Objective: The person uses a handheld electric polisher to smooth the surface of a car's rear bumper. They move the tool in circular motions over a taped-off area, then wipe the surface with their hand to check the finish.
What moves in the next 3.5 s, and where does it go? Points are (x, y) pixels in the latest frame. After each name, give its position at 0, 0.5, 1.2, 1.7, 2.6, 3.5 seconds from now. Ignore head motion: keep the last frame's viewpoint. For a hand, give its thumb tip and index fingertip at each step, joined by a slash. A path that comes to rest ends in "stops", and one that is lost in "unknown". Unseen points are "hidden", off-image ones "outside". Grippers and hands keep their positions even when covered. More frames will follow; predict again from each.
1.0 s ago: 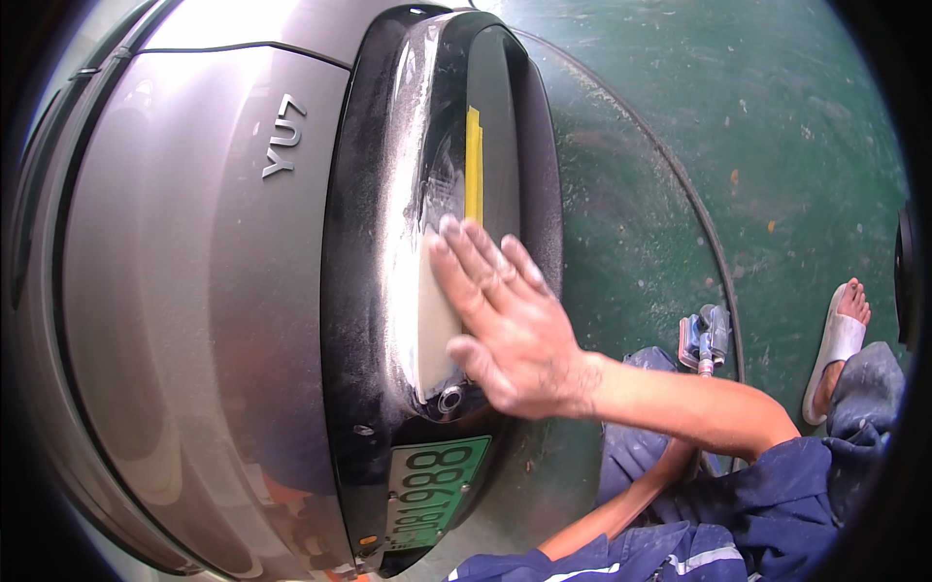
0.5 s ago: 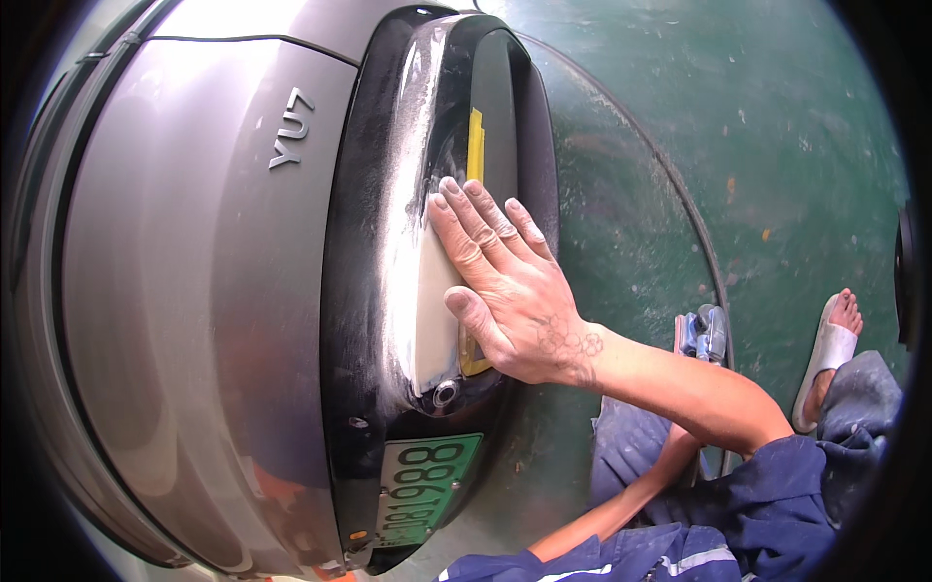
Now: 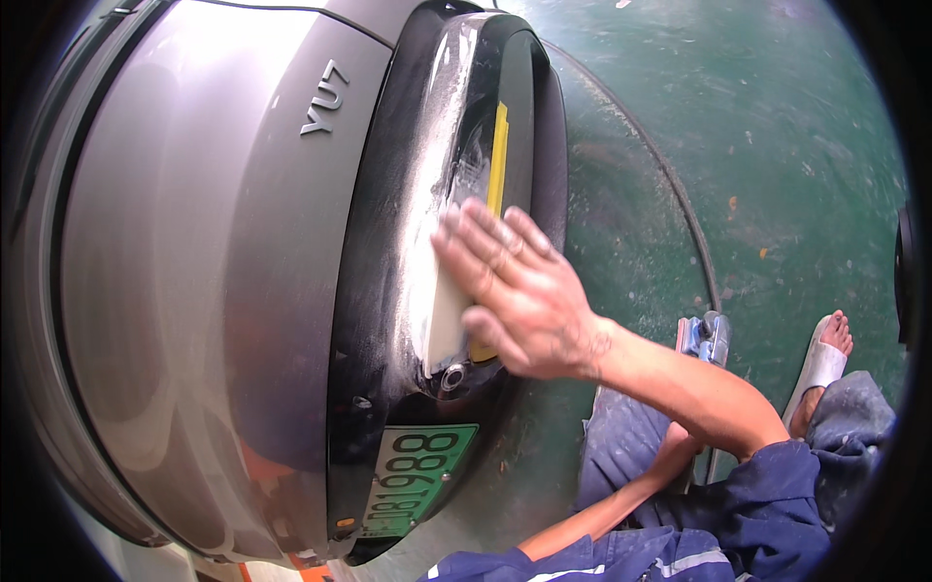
handheld pneumatic sander: (703, 339) (703, 340) (697, 350) (702, 340) (746, 334) (819, 275)
left hand: (705, 425)/(706, 426) (711, 424)/(712, 421) (719, 406)/(723, 408) (727, 427)/(716, 440) (766, 419)/(755, 428) (749, 461)/(742, 414)
right hand: (463, 324)/(432, 248) (479, 455)/(437, 400) (427, 402)/(404, 322) (668, 146)/(693, 155) (737, 304)/(744, 309) (807, 286)/(846, 222)

